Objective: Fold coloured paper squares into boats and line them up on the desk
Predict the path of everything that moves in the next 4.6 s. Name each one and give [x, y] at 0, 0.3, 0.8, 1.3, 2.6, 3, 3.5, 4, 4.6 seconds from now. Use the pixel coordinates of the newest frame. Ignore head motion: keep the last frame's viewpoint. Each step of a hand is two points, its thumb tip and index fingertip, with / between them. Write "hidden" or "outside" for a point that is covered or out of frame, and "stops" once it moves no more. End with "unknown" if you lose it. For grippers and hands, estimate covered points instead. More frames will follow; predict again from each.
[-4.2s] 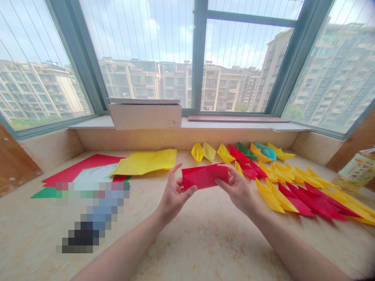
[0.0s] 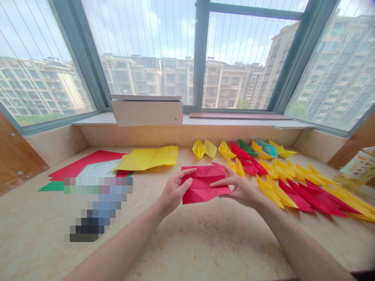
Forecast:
red paper square: [204, 184] [206, 179] [205, 178] [207, 170] [205, 181] [205, 181] [208, 177] [207, 178] [210, 181]
left hand: [194, 180]/[197, 171] [199, 192]/[201, 175] [202, 194]/[202, 182] [197, 185]/[201, 182] [198, 179]/[192, 170] [197, 178]/[193, 173] [191, 179]/[196, 176] [211, 194]/[208, 196] [211, 196]/[209, 198]
right hand: [217, 195]/[210, 187] [220, 179]/[213, 179] [221, 178]/[215, 168] [223, 175]/[220, 164] [215, 179]/[211, 171] [215, 178]/[211, 176] [226, 178]/[227, 180] [226, 172]/[219, 160] [219, 172]/[211, 176]

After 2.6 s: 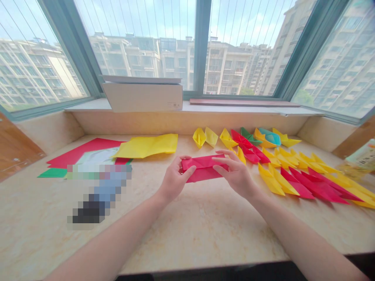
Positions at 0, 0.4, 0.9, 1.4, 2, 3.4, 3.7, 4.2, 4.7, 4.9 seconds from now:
red paper square: [204, 169] [204, 169] [208, 165] [207, 166] [210, 168] [207, 180] [205, 180] [206, 187] [206, 196] [205, 193]
left hand: [197, 167]/[191, 158] [196, 165]/[193, 161] [190, 167]/[196, 164] [211, 182]/[207, 183] [211, 183]/[209, 185] [206, 174]/[209, 185] [208, 176]/[210, 180] [212, 182]/[213, 182] [205, 174]/[213, 179] [206, 174]/[213, 176]
right hand: [215, 166]/[211, 159] [215, 166]/[211, 164] [226, 165]/[227, 168] [227, 159]/[220, 147] [220, 159]/[211, 163] [208, 169]/[205, 164] [210, 169]/[209, 161] [209, 175]/[206, 171] [211, 180]/[200, 175] [213, 184]/[200, 176]

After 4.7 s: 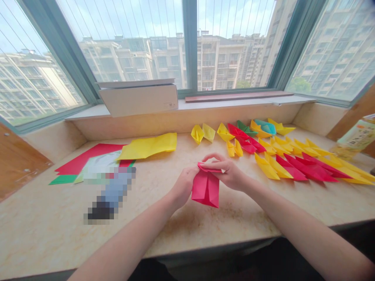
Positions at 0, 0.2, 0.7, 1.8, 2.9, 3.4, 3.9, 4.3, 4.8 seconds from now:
red paper square: [206, 186] [205, 184] [204, 173] [202, 161] [204, 167] [203, 169] [202, 168] [203, 169] [201, 176]
left hand: [204, 166]/[211, 171] [204, 166]/[211, 168] [202, 165]/[203, 159] [207, 169]/[204, 156] [198, 162]/[206, 163] [207, 169]/[204, 169] [209, 171]/[210, 172] [207, 172]/[210, 179] [210, 177]/[203, 186]
right hand: [209, 171]/[199, 168] [211, 174]/[198, 168] [214, 170]/[205, 170] [210, 162]/[213, 154] [213, 166]/[206, 167] [209, 163]/[205, 161] [211, 162]/[206, 160] [209, 164]/[203, 163] [209, 167]/[213, 177]

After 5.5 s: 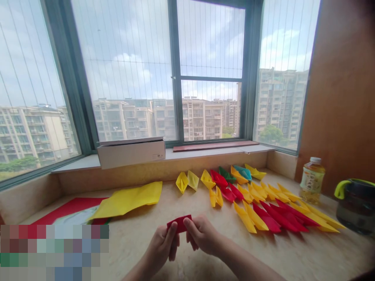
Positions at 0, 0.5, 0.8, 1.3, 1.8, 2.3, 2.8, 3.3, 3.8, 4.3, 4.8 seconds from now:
red paper square: [180, 224] [183, 233] [182, 235] [180, 234] [181, 228] [178, 224] [179, 218] [178, 218] [175, 225] stops
left hand: [176, 222]/[176, 251] [181, 224]/[183, 249] [180, 225]/[183, 251] [182, 229]/[180, 252] [180, 228]/[180, 251] [176, 222]/[177, 244] [180, 222]/[183, 227] [174, 216]/[174, 210] [178, 221]/[176, 209] [177, 221]/[173, 205] [168, 215]/[169, 204]
right hand: [185, 218]/[188, 243] [184, 220]/[185, 248] [184, 223]/[188, 247] [182, 225]/[187, 247] [185, 222]/[187, 244] [185, 222]/[184, 211] [185, 222]/[183, 231] [188, 219]/[184, 208] [184, 226]/[179, 211] [183, 228]/[180, 219] [186, 229]/[183, 228]

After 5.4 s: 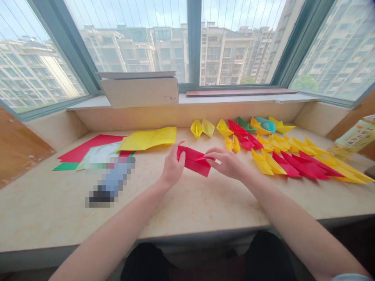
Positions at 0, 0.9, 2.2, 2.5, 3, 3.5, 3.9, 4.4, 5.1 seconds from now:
red paper square: [195, 161] [199, 163] [197, 159] [201, 160] [202, 176] [200, 174] [200, 173] [199, 164] [202, 164]
left hand: [184, 153]/[185, 142] [197, 160]/[189, 141] [196, 155]/[187, 142] [201, 159]/[195, 147] [204, 167]/[205, 160] [201, 167]/[207, 166] [202, 165]/[207, 166] [199, 155]/[201, 155] [202, 158]/[203, 155]
right hand: [209, 160]/[203, 159] [205, 156]/[203, 158] [204, 155]/[202, 150] [206, 153]/[204, 153] [207, 163]/[204, 164] [208, 164]/[199, 163] [207, 163]/[197, 161] [205, 158]/[202, 149] [204, 158]/[204, 143]

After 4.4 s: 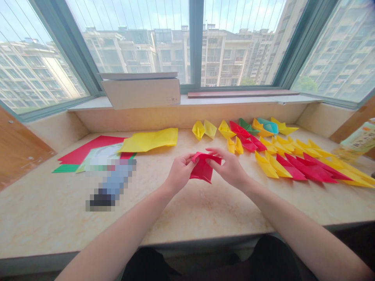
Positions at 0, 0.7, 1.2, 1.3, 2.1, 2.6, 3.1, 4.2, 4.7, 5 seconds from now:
red paper square: [203, 167] [205, 167] [206, 164] [207, 164] [207, 165] [208, 159] [213, 164] [210, 170] [212, 168] [211, 166]
left hand: [203, 157]/[205, 158] [205, 160]/[206, 157] [204, 161]/[206, 159] [205, 162]/[207, 161] [200, 159]/[203, 157] [200, 162]/[199, 152] [194, 161]/[199, 146] [207, 164]/[211, 165] [206, 161]/[210, 167] [204, 159]/[209, 164]
right hand: [209, 160]/[205, 151] [208, 160]/[207, 145] [209, 159]/[209, 143] [208, 159]/[205, 151] [211, 162]/[209, 151] [216, 155]/[214, 148] [222, 158]/[218, 157] [217, 162]/[208, 157] [212, 153]/[209, 151] [213, 151]/[210, 152]

